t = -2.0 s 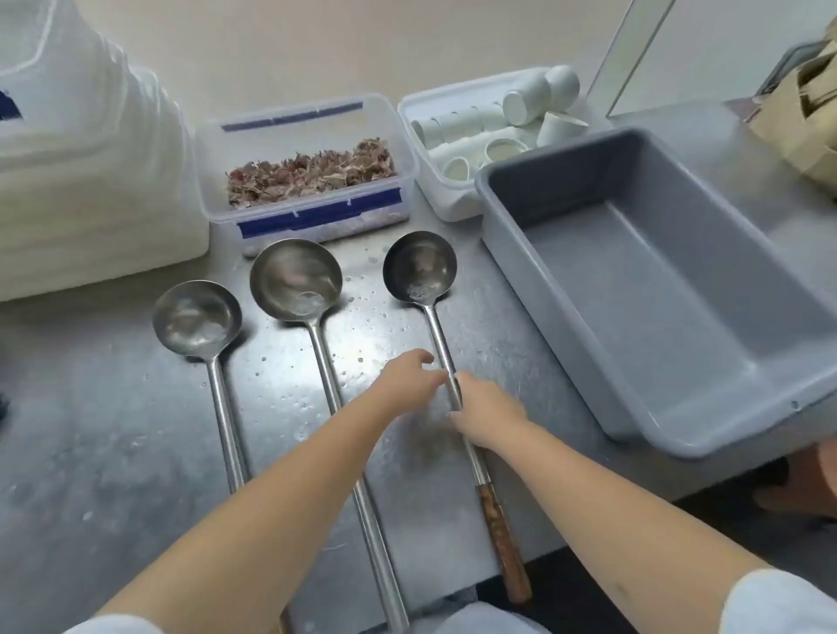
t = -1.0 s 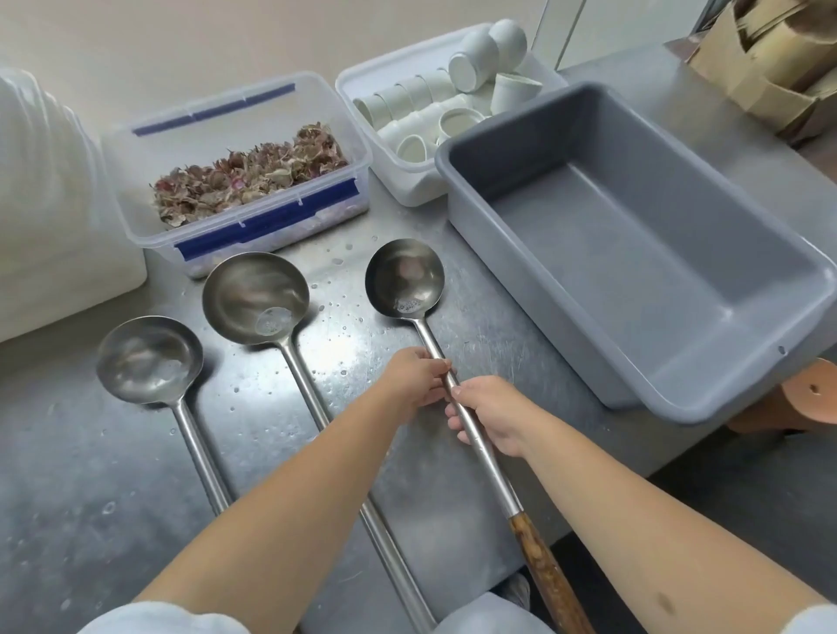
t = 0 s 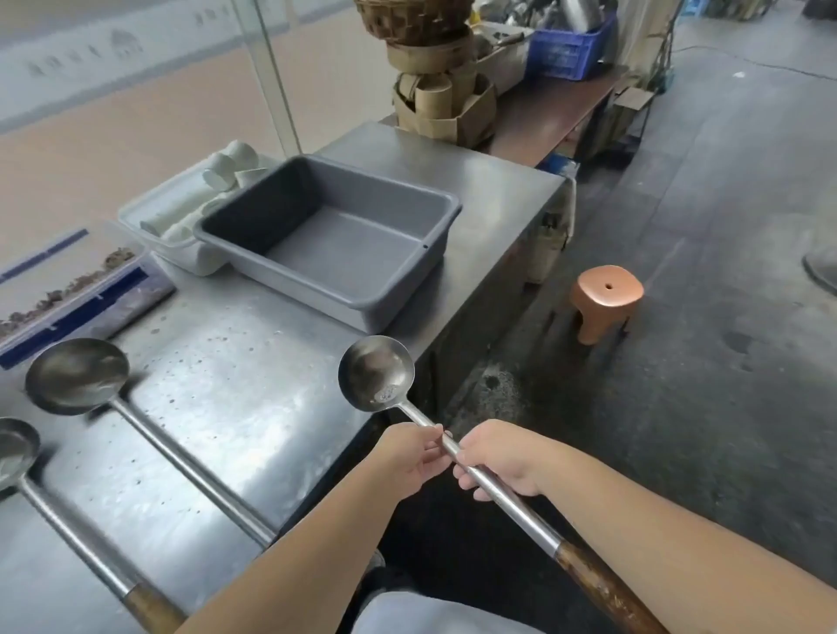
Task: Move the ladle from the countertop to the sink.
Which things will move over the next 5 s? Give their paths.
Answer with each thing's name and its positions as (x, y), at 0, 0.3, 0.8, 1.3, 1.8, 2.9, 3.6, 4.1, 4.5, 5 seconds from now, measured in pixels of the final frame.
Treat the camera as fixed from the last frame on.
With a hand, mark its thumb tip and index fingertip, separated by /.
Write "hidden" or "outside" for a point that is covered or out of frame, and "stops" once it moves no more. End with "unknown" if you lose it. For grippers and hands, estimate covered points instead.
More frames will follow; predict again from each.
ladle with dark wooden handle: (464, 460) (634, 513) outside outside outside hidden hidden hidden hidden outside
left hand: (443, 432)/(447, 435) (611, 469)/(613, 472) outside outside outside unknown
right hand: (459, 457)/(449, 467) (640, 511)/(627, 516) outside outside outside unknown

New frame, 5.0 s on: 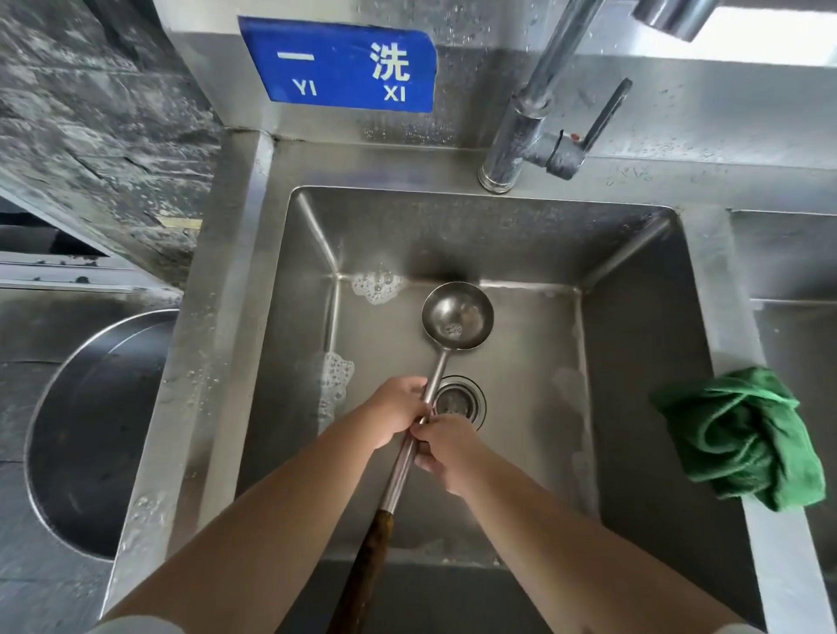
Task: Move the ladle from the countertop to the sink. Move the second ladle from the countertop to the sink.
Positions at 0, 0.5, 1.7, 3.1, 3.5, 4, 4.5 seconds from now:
ladle with dark wooden handle: (409, 444) (397, 416) (390, 435) (390, 435) hidden hidden hidden
left hand: (423, 413)/(435, 398) (410, 408)/(424, 393) (419, 462)/(396, 377) unknown
right hand: (412, 432)/(409, 430) (401, 420)/(396, 410) (477, 478)/(533, 369) unknown

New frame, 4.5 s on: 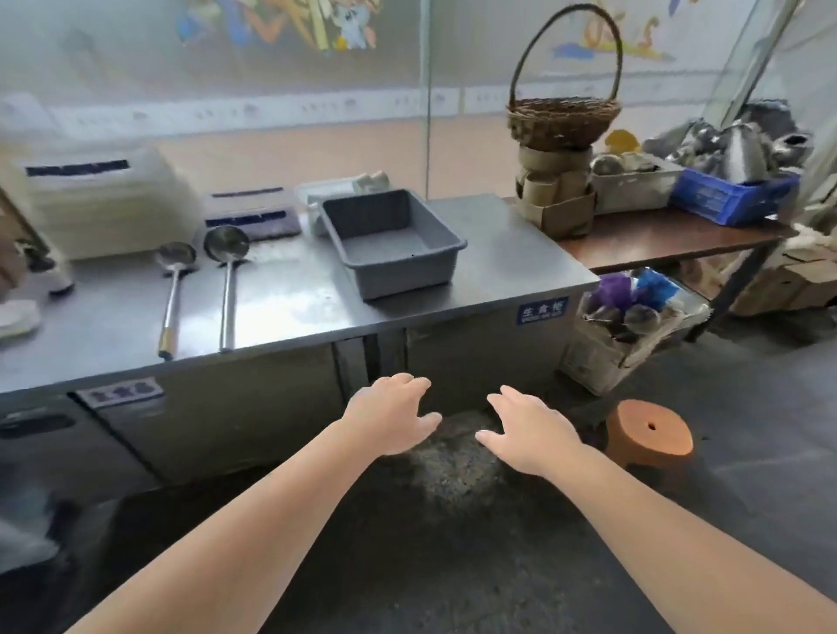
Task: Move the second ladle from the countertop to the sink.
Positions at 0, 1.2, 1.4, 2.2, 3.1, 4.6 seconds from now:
large all-steel ladle: (229, 290) (229, 290) (229, 290) (229, 290) (230, 283) (292, 340)
left hand: (441, 412)/(430, 377) (187, 309)/(186, 301) (198, 286)/(197, 282) (213, 257)/(216, 260) (231, 266)/(231, 265) (301, 311)/(305, 314)
right hand: (476, 426)/(488, 394) (203, 314)/(216, 311) (209, 290)/(220, 289) (214, 266)/(226, 270) (228, 273)/(222, 275) (288, 320)/(283, 323)

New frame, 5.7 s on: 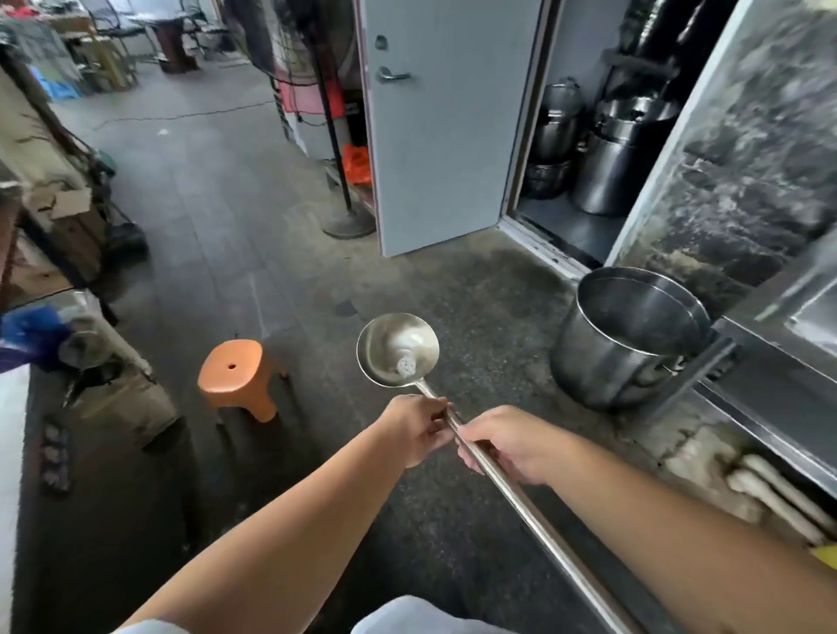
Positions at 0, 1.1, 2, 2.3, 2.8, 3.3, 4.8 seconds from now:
large all-steel ladle: (481, 457) outside outside outside outside outside outside
left hand: (446, 406)/(451, 407) (809, 373)/(825, 373) outside outside outside outside outside
right hand: (462, 436)/(457, 446) (819, 386)/(818, 389) outside outside outside outside outside

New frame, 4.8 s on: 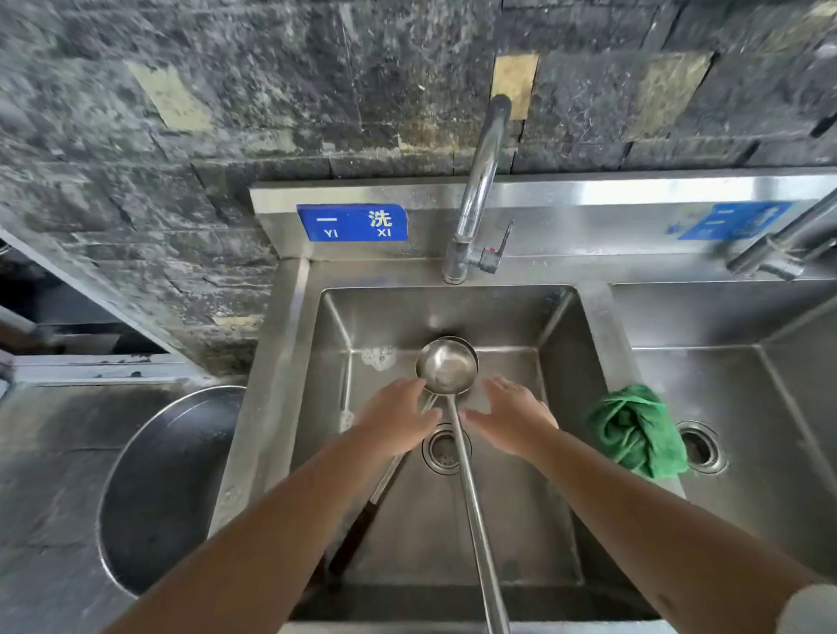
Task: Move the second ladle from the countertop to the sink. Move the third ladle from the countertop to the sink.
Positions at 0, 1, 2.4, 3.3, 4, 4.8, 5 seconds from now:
left hand: (437, 410)/(427, 397) (373, 398)/(357, 305) outside unknown
right hand: (462, 408)/(478, 389) (410, 414)/(461, 346) outside unknown

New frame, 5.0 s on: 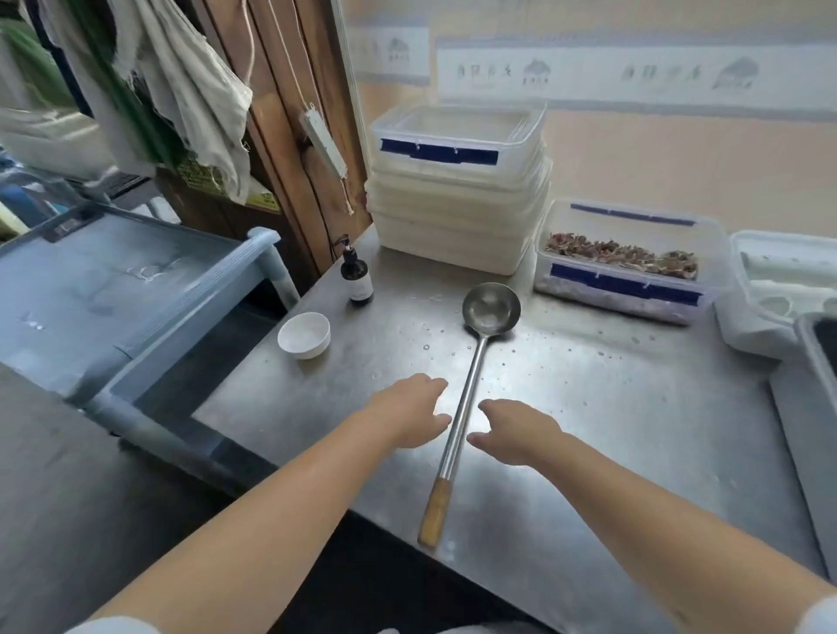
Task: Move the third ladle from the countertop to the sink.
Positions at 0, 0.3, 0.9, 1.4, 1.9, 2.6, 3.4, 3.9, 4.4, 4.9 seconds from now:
ladle with light wooden handle: (464, 405) (464, 405) (465, 411) (481, 406) (554, 479) outside hidden hidden hidden hidden
left hand: (448, 414)/(442, 386) (457, 368)/(452, 350) (477, 366)/(476, 362) (496, 361)/(498, 356) (570, 418)/(570, 414) outside unknown
right hand: (467, 433)/(483, 421) (462, 395)/(473, 392) (466, 385)/(467, 393) (481, 390)/(472, 389) (555, 456)/(542, 455) outside unknown

